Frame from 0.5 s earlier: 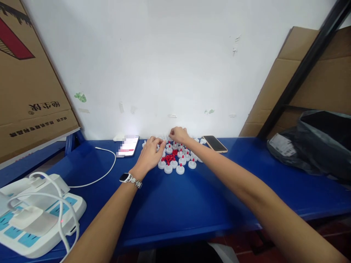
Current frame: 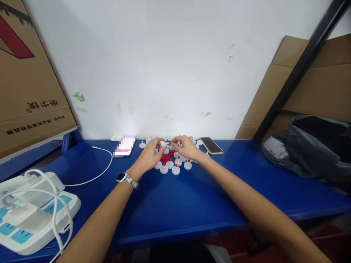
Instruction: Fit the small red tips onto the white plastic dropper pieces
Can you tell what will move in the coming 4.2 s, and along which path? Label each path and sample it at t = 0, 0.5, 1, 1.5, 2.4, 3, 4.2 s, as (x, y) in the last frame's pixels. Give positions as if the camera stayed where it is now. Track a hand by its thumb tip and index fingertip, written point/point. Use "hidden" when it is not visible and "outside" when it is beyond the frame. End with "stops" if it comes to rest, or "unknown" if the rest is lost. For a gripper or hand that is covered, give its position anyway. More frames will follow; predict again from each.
white plastic dropper piece: (163, 144) (164, 145) (168, 145) (170, 143) (172, 149) hidden hidden
left hand: (167, 146)/(167, 142) (167, 146)/(167, 142) (171, 147)/(171, 143) (172, 145)/(171, 140) (172, 155)/(170, 155) (173, 160)/(172, 161) (162, 146)/(159, 138)
right hand: (172, 145)/(171, 148) (172, 154)/(172, 156) (174, 141)/(176, 143) (175, 139)/(177, 145) (176, 147)/(176, 149) (178, 157)/(179, 158) (163, 136)/(164, 138)

